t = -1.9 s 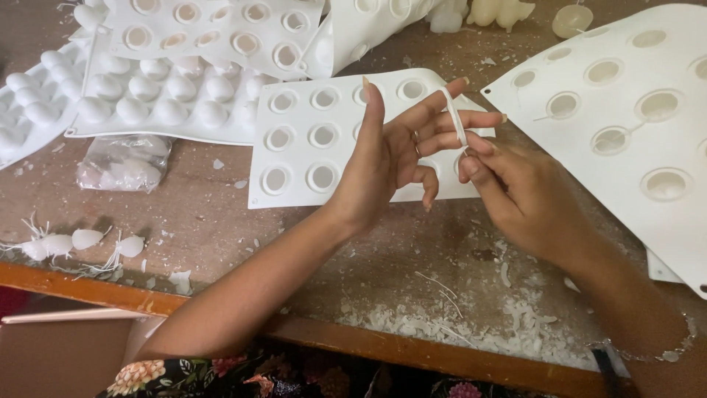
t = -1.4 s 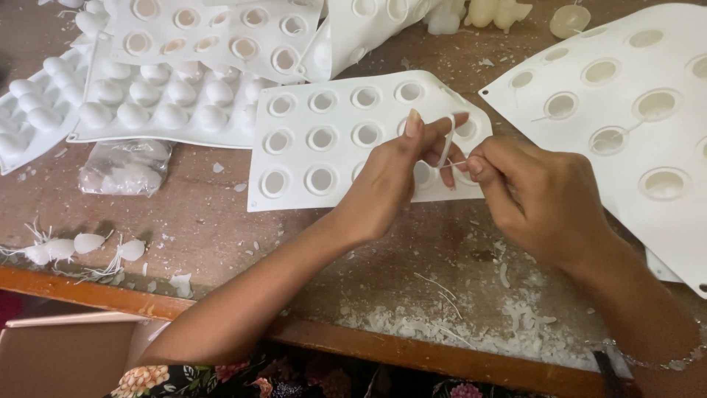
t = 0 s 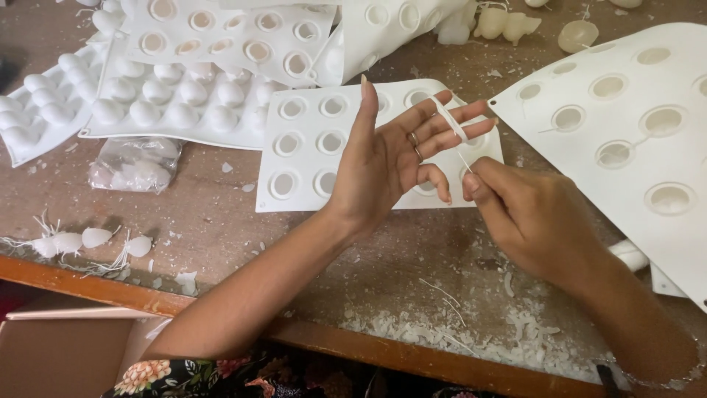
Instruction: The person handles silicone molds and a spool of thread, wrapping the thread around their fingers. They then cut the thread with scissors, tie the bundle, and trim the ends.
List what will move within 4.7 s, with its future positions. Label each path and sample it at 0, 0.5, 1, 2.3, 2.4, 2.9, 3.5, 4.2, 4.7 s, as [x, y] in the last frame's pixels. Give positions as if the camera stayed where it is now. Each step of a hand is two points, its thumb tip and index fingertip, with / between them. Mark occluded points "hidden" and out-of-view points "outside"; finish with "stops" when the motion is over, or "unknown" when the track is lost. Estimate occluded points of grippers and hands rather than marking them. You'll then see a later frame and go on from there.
white thread bundle: [450, 119] [451, 155] [471, 210] [480, 165] [473, 187] [470, 196] [475, 206] [448, 119] [463, 188]
left hand: [364, 86]/[456, 88] [429, 125]/[455, 132] [447, 128]/[506, 206] [466, 165]/[485, 161] [469, 164]/[494, 185] [453, 138]/[498, 191] [443, 132]/[508, 205] [368, 93]/[451, 80] [461, 161]/[478, 197]
right hand: [472, 181]/[478, 196] [485, 184]/[488, 192] [511, 157]/[507, 175] [490, 179]/[493, 180] [497, 177]/[500, 182] [499, 168]/[506, 165] [504, 163]/[507, 164] [468, 183]/[468, 187] [502, 164]/[507, 170]

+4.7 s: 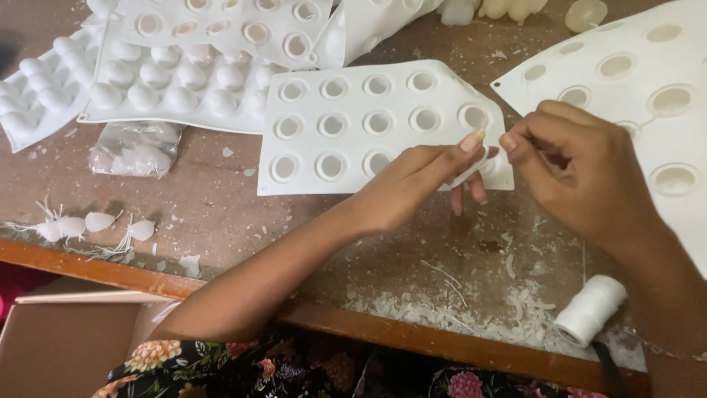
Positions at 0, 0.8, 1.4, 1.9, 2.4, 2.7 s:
white thread bundle: [471, 169] [451, 89] [447, 111] [463, 122] [480, 136] [475, 127]
left hand: [470, 139]/[485, 179] [387, 67]/[462, 49] [457, 151]/[443, 78] [468, 171]/[467, 87] [467, 184]/[488, 99] [471, 186]/[490, 94]
right hand: [511, 143]/[516, 150] [484, 151]/[478, 174] [458, 198]/[464, 209] [563, 220]/[551, 214] [592, 267]/[581, 251] [559, 245]/[551, 221]

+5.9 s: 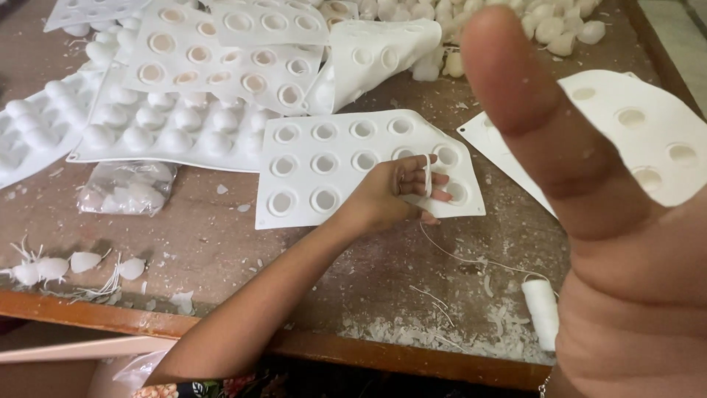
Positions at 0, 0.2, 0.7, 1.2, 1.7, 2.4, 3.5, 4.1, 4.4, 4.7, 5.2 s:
white thread bundle: [428, 177] [423, 176] [425, 177] [415, 157] [417, 153] [419, 155] [410, 158] [407, 154] [417, 157] [421, 162] [415, 161]
left hand: [426, 215]/[430, 154] [424, 214]/[430, 158] [424, 215]/[438, 161] [419, 194]/[424, 132] [419, 197]/[425, 126] [416, 205]/[423, 142] [409, 196]/[416, 143] [409, 193]/[410, 132] [417, 199]/[422, 137] [417, 203]/[425, 145] [415, 197]/[420, 138]

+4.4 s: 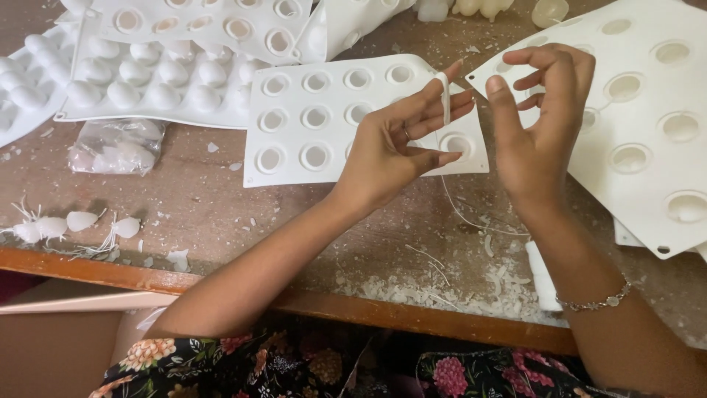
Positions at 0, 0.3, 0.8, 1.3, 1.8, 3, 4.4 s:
white thread bundle: [445, 97] [450, 103] [443, 102] [379, 106] [321, 108] [324, 103] [486, 141]
red-handled scissors: hidden hidden hidden hidden hidden outside [599, 229]
left hand: [444, 150]/[452, 70] [444, 155]/[456, 80] [442, 148]/[450, 72] [394, 144]/[404, 104] [335, 149]/[315, 84] [335, 139]/[318, 74] [478, 187]/[496, 112]
right hand: [488, 82]/[507, 62] [506, 77]/[510, 66] [477, 89]/[486, 74] [355, 79]/[358, 74] [205, 4]/outside outside unknown

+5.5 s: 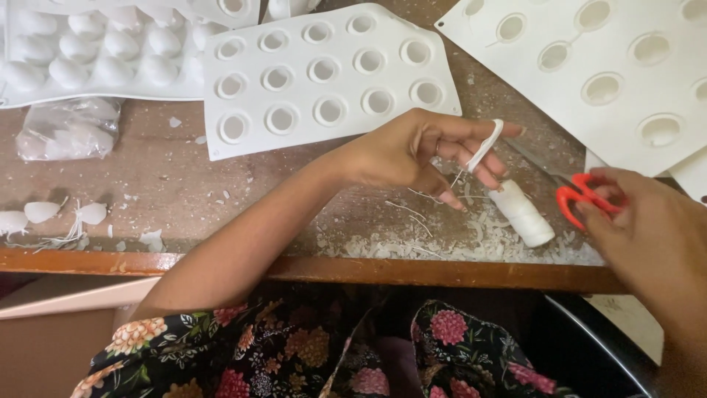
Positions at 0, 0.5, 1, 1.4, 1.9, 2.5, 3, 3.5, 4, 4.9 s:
white thread bundle: [486, 145] [487, 127] [500, 122] [516, 149] [524, 160] [521, 164] [481, 149] [460, 170] [472, 164] [465, 175]
red-handled scissors: [561, 182] [612, 260] [566, 277] [551, 262] [534, 247] [524, 246] [588, 237] [548, 265] [532, 247] [527, 248]
left hand: [452, 191]/[517, 127] [451, 181]/[522, 109] [450, 189]/[531, 105] [460, 218]/[553, 134] [469, 237]/[560, 145] [468, 226]/[558, 142] [469, 174]/[503, 146] [480, 146]/[464, 184] [472, 151]/[473, 176] [454, 169]/[476, 182]
right hand: [585, 214]/[601, 178] [616, 239]/[589, 247] [606, 307]/[542, 292] [574, 293]/[517, 268] [544, 279]/[510, 255] [526, 282]/[508, 260] [576, 247]/[532, 262] [604, 273]/[515, 282] [577, 273]/[489, 255] [572, 267]/[483, 258]

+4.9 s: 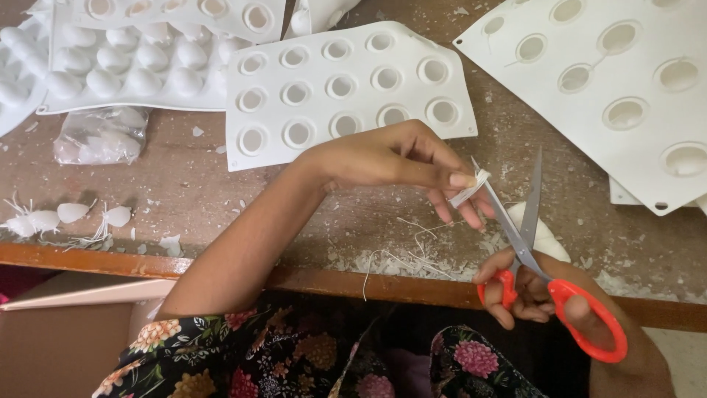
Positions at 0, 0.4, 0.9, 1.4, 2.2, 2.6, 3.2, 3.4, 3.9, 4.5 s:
white thread bundle: [470, 189] [477, 195] [466, 198] [469, 201] [481, 193] [484, 191] [486, 201] [484, 211] [484, 225] [484, 227]
red-handled scissors: [532, 265] [552, 294] [546, 297] [540, 284] [538, 268] [532, 267] [518, 263] [512, 266] [506, 261] [506, 261]
left hand: [459, 183]/[481, 196] [455, 191]/[485, 189] [460, 188]/[488, 190] [468, 185]/[487, 195] [467, 194]/[472, 201] [471, 202]/[473, 207] [466, 218]/[464, 220] [462, 227]/[460, 226] [463, 244]/[468, 243] [462, 246]/[464, 244]
right hand: [577, 289]/[490, 272] [602, 317]/[519, 309] [585, 315]/[514, 310] [584, 306]/[507, 293] [596, 295]/[494, 275] [595, 300]/[490, 282] [569, 297]/[489, 287] [537, 297]/[486, 287] [556, 293]/[476, 282] [553, 289]/[476, 285]

